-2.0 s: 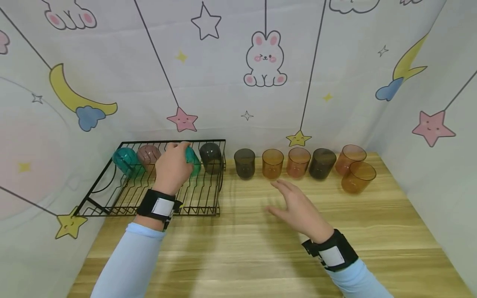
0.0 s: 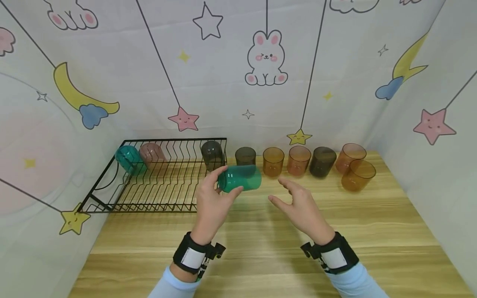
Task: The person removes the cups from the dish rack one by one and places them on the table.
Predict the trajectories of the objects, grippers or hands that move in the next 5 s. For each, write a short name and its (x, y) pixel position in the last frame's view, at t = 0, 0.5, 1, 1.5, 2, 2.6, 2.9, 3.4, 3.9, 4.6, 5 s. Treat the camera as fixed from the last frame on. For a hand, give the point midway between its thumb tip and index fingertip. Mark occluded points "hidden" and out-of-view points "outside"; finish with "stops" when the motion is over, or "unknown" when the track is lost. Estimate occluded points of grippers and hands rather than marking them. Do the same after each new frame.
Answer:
green translucent cup: (241, 178) (246, 177) (252, 176) (254, 180) (258, 182) (262, 186) (264, 186) (290, 178) (321, 176) (329, 181) (330, 180)
left hand: (231, 177) (233, 179) (238, 181) (242, 185) (248, 190) (253, 194) (255, 195) (250, 192) (249, 194) (250, 197) (243, 188)
right hand: (269, 187) (268, 186) (264, 185) (264, 182) (264, 178) (261, 180) (262, 181) (287, 174) (317, 172) (325, 175) (329, 174)

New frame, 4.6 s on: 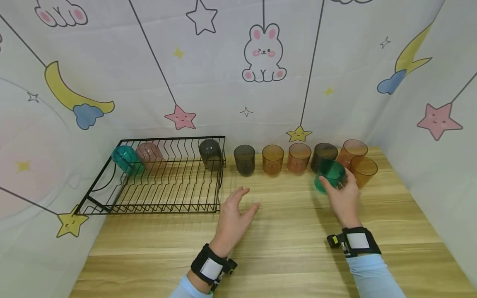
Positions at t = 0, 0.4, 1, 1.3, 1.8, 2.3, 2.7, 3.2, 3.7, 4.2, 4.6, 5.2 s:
dark gray translucent cup: (211, 154) (211, 154) (211, 154) (211, 154) (211, 154) (211, 154) (212, 155) (208, 163) (206, 154) (216, 161) (234, 171) (252, 177)
left hand: (250, 195) (243, 186) (210, 149) (204, 144) (209, 146) (215, 150) (209, 151) (204, 156) (200, 149) (212, 159) (225, 170) (240, 179)
right hand: (325, 171) (329, 170) (299, 167) (273, 181) (261, 191) (258, 195) (260, 193) (262, 188) (270, 180) (274, 179) (273, 186) (267, 188)

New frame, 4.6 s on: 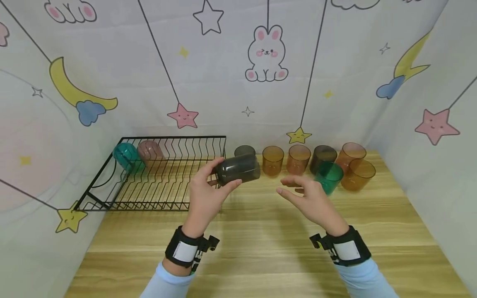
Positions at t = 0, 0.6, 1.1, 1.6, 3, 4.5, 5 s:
dark gray translucent cup: (238, 170) (254, 176) (258, 178) (261, 180) (265, 183) (298, 178) (299, 177)
left hand: (227, 169) (242, 178) (246, 181) (251, 185) (260, 188) (252, 186) (254, 189)
right hand: (274, 186) (268, 187) (267, 185) (267, 181) (262, 179) (293, 174) (297, 173)

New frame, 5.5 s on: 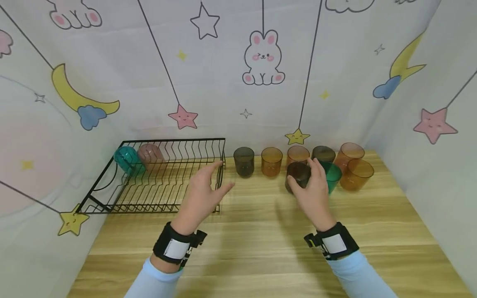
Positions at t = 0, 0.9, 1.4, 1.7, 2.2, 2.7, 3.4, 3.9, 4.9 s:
pink translucent cup: (151, 156) hidden hidden hidden hidden hidden (170, 155) (193, 151) (237, 177)
left hand: (224, 171) (162, 145) (163, 144) (162, 146) (161, 153) (157, 157) (167, 152) (189, 151) (229, 178)
right hand: (293, 167) (263, 199) (263, 203) (264, 203) (263, 203) (263, 203) (266, 195) (267, 189) (266, 188)

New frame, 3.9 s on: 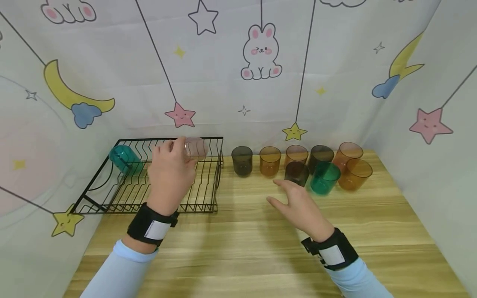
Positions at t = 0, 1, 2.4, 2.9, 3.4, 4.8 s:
pink translucent cup: (190, 149) (235, 176) (254, 181) (255, 184) (258, 188) (266, 181)
left hand: (187, 150) (227, 177) (244, 187) (248, 190) (252, 194) (244, 193)
right hand: (265, 189) (264, 187) (263, 181) (262, 179) (260, 180) (264, 177)

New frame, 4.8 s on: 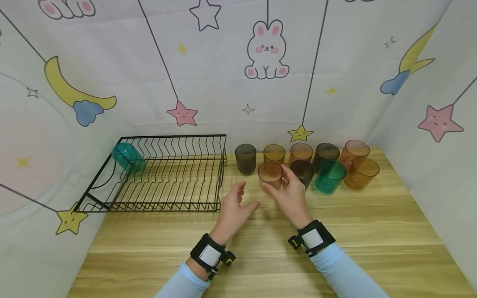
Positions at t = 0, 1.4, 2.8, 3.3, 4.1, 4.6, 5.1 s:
teal translucent cup: (129, 158) (129, 158) (129, 158) (129, 158) (140, 162) (142, 156) (173, 142)
left hand: (248, 190) (224, 174) (139, 147) (138, 146) (131, 153) (131, 148) (159, 138)
right hand: (268, 174) (276, 175) (260, 197) (263, 197) (263, 197) (264, 196) (266, 188)

